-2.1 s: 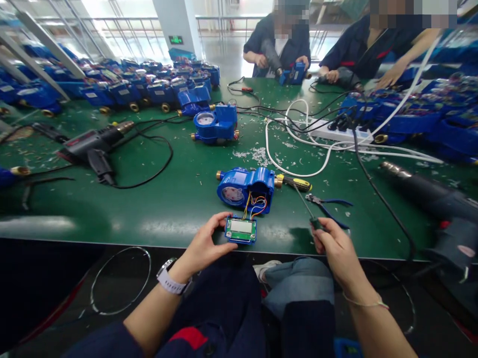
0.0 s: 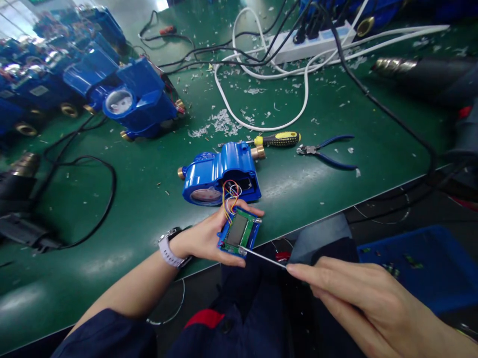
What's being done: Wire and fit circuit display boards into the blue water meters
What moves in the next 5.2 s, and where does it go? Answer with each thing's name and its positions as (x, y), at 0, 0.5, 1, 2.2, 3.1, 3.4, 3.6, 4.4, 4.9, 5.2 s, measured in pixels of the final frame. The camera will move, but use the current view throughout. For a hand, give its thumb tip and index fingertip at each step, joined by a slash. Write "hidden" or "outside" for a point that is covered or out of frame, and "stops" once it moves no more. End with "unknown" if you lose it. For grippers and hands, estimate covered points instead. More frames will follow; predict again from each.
green-handled screwdriver: (288, 267) (282, 272) (280, 277) (286, 285) (282, 275) (279, 276) (277, 275) (275, 267) (274, 272) (275, 275)
LCD circuit board in blue frame: (240, 233) (240, 235) (241, 238) (244, 242) (241, 236) (240, 235) (239, 234) (238, 233) (236, 234) (238, 237)
left hand: (244, 270)/(252, 212) (243, 272)/(254, 218) (246, 275)/(257, 219) (255, 268)/(257, 223) (256, 266)/(255, 219) (253, 268)/(254, 217) (253, 269)/(252, 216) (248, 271)/(254, 212) (242, 269)/(249, 216) (244, 268)/(252, 218)
right hand: (319, 284)/(286, 273) (313, 287)/(280, 277) (320, 293)/(278, 280) (321, 304)/(278, 283) (293, 290)/(267, 272) (289, 289)/(264, 269) (284, 290)/(261, 270) (289, 281)/(260, 262) (290, 288)/(258, 267) (314, 299)/(265, 272)

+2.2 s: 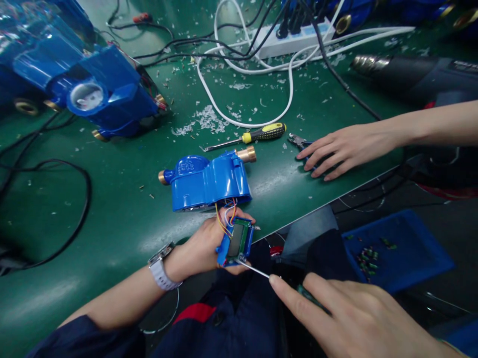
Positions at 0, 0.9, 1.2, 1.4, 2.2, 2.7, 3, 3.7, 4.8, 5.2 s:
green-handled screwdriver: (280, 281) (275, 271) (273, 272) (271, 272) (269, 264) (268, 269) (270, 273) (270, 277) (263, 266) (266, 266)
LCD circuit board in blue frame: (237, 242) (233, 237) (232, 235) (231, 234) (230, 234) (228, 235) (230, 238) (230, 242) (231, 235) (229, 233)
left hand: (249, 267)/(249, 221) (249, 265)/(247, 217) (247, 268)/(245, 216) (246, 268)/(244, 214) (242, 271)/(245, 211) (236, 270)/(240, 215) (237, 269)/(244, 217) (240, 269)/(241, 221) (240, 268)/(242, 216) (240, 265)/(238, 211)
right hand: (314, 296)/(272, 280) (287, 286)/(261, 270) (283, 285)/(258, 267) (278, 286)/(255, 269) (282, 276)/(253, 261) (284, 283)/(252, 266) (307, 292)/(259, 271) (284, 289)/(252, 273) (247, 272)/(221, 247) (278, 276)/(238, 257)

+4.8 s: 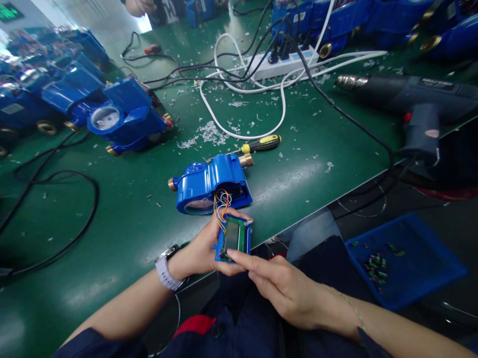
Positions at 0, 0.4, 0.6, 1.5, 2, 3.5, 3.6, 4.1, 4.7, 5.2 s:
green-handled screwdriver: (265, 266) (268, 266) (268, 264) (268, 271) (267, 273) (282, 255) (289, 261) (284, 290) (271, 275) (271, 277)
left hand: (243, 271)/(243, 220) (244, 267)/(240, 215) (244, 265)/(241, 215) (245, 274)/(247, 225) (246, 274)/(245, 225) (245, 275)/(243, 219) (243, 278)/(243, 220) stops
right hand: (250, 273)/(225, 250) (280, 276)/(241, 259) (290, 278)/(241, 259) (279, 282)/(238, 268) (274, 282)/(237, 275) (273, 248)/(260, 255) (285, 258)/(275, 268) (296, 303)/(269, 294) (302, 291)/(263, 272) (308, 297)/(265, 279)

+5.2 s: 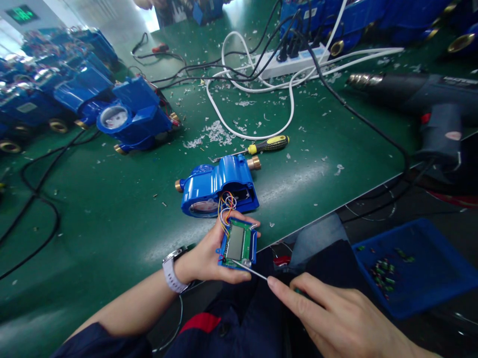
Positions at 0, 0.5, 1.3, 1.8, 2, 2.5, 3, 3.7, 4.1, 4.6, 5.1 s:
green-handled screwdriver: (278, 283) (276, 282) (273, 280) (271, 284) (277, 281) (288, 287) (280, 284) (264, 281) (259, 272) (261, 256) (278, 228)
LCD circuit board in blue frame: (238, 244) (238, 244) (238, 244) (239, 246) (239, 246) (238, 247) (237, 246) (233, 253) (229, 253) (209, 258) (215, 251)
left hand: (249, 286)/(248, 224) (249, 286)/(247, 225) (247, 287)/(251, 227) (245, 288)/(251, 228) (244, 290)/(252, 228) (244, 287)/(251, 227) (244, 286)/(251, 225) (225, 307)/(251, 232) (217, 300)/(246, 212) (195, 284)/(208, 229) (227, 270)/(206, 224)
right hand: (318, 307)/(271, 284) (306, 299)/(264, 277) (296, 296)/(260, 277) (299, 302)/(256, 280) (306, 300)/(271, 280) (314, 302)/(277, 291) (306, 297)/(272, 284) (291, 289)/(258, 279) (277, 286)/(247, 273) (268, 264)/(245, 246) (286, 238)/(269, 227)

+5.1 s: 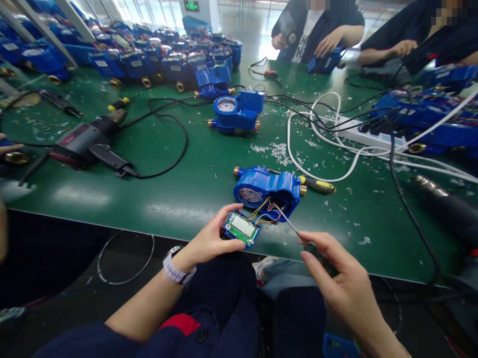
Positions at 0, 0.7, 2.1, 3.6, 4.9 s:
green-handled screwdriver: (304, 242) (329, 227) (287, 234) (275, 220) hidden
LCD circuit board in blue frame: (242, 229) (246, 231) (254, 233) (246, 221) (245, 222)
left hand: (246, 246)/(243, 207) (250, 250)/(249, 214) (260, 255)/(259, 221) (253, 230)/(242, 205) (246, 216)/(247, 215)
right hand: (306, 252)/(297, 237) (329, 233)/(324, 222) (297, 242)/(279, 235) (291, 233)/(269, 219) unknown

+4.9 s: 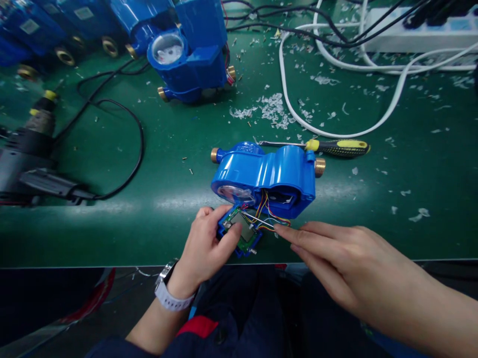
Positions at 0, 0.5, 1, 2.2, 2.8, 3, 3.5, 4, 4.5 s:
green-handled screwdriver: hidden hidden hidden (278, 223) (272, 232) (271, 231) (272, 238) (264, 238) (265, 242)

